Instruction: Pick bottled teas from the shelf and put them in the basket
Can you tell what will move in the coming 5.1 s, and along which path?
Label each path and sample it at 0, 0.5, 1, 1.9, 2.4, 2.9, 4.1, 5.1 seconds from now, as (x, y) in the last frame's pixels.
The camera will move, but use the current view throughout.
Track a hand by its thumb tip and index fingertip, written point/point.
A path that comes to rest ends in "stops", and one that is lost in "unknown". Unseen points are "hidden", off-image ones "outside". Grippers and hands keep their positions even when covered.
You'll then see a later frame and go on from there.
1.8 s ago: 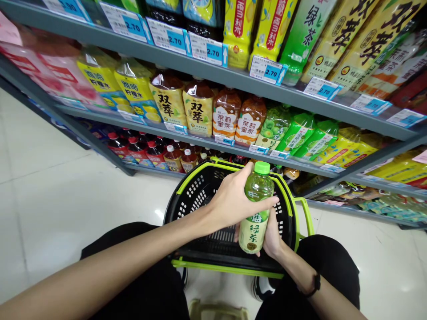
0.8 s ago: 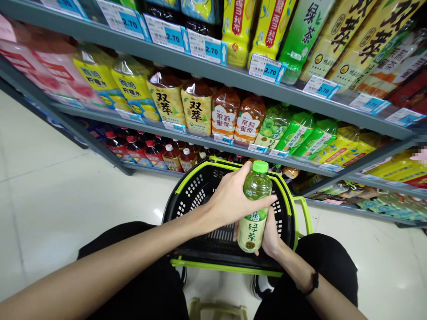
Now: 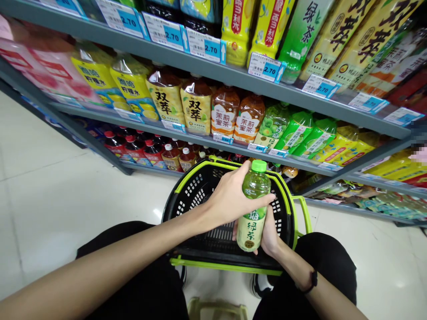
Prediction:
left hand: (274, 196)/(253, 166) (274, 197)/(254, 168) (274, 197)/(256, 169) (274, 197)/(257, 175) (273, 196)/(257, 177) stops

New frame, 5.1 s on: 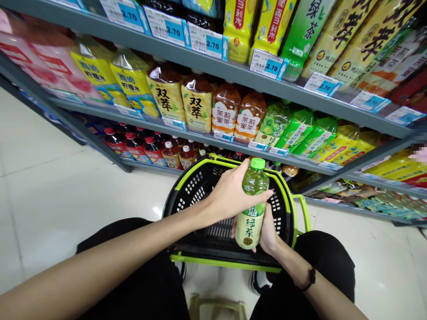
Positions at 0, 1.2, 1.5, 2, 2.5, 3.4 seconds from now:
green tea bottle with green cap: (252, 205) (241, 184) (245, 178) (247, 181) (251, 182) (223, 207)
left hand: (273, 193)/(257, 176) (239, 143)/(242, 155) (226, 133)/(238, 150) (225, 136)/(239, 147) (236, 150)/(235, 157) (226, 211)/(226, 203)
right hand: (265, 196)/(235, 222) (256, 201)/(236, 204) (250, 206)/(266, 182) (250, 208)/(269, 183) (269, 189)/(250, 198) (254, 227)/(258, 227)

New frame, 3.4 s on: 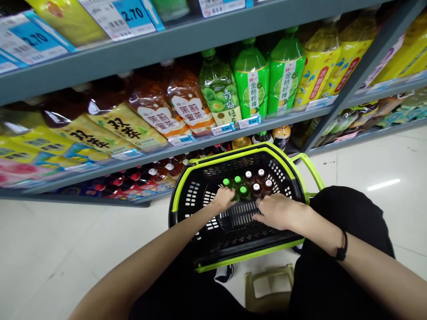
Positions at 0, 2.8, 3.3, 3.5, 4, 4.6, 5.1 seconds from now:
left hand: (235, 201)/(232, 194) (172, 205)/(168, 213) unknown
right hand: (254, 215)/(261, 210) (247, 177)/(241, 178) (279, 166)/(247, 182) (279, 169)/(251, 188) (277, 170)/(256, 184) (261, 170)/(237, 180) (214, 234)/(220, 211)

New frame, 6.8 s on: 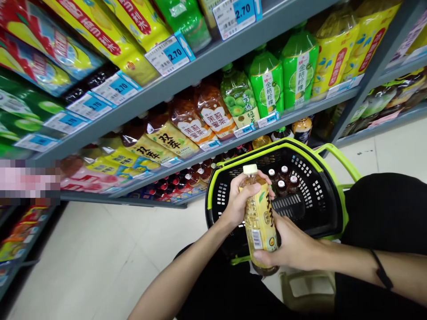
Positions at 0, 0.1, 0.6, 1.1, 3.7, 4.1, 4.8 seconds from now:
yellow-label Shuangcui tea bottle: (260, 220) (258, 219) (228, 185) (237, 183) hidden hidden hidden
left hand: (262, 187)/(266, 181) (255, 178)/(260, 175) (203, 153)/(206, 156) (208, 155)/(208, 160) unknown
right hand: (255, 258)/(255, 223) (252, 252)/(253, 220) (253, 205)/(242, 199) (267, 202)/(260, 177) (276, 189)/(283, 191) (300, 191)/(297, 191) (294, 198)/(287, 190)

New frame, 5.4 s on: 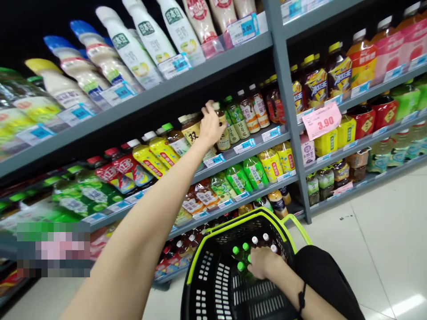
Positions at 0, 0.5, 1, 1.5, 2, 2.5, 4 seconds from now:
yellow-label Shuangcui tea bottle: (221, 127) (222, 205) (218, 259) (222, 258) (220, 256) (227, 278) (232, 272)
left hand: (227, 125)/(214, 103) (205, 173)/(214, 169) (196, 248)/(202, 228) (203, 270)/(201, 246) (204, 267)/(200, 246) (207, 286)/(205, 250) (213, 274)/(210, 253)
right hand: (250, 267)/(253, 258) (240, 229)/(226, 251) (213, 279)/(221, 269) (218, 291)/(224, 263) (216, 292)/(226, 265) (221, 267)/(218, 288) (236, 265)/(236, 269)

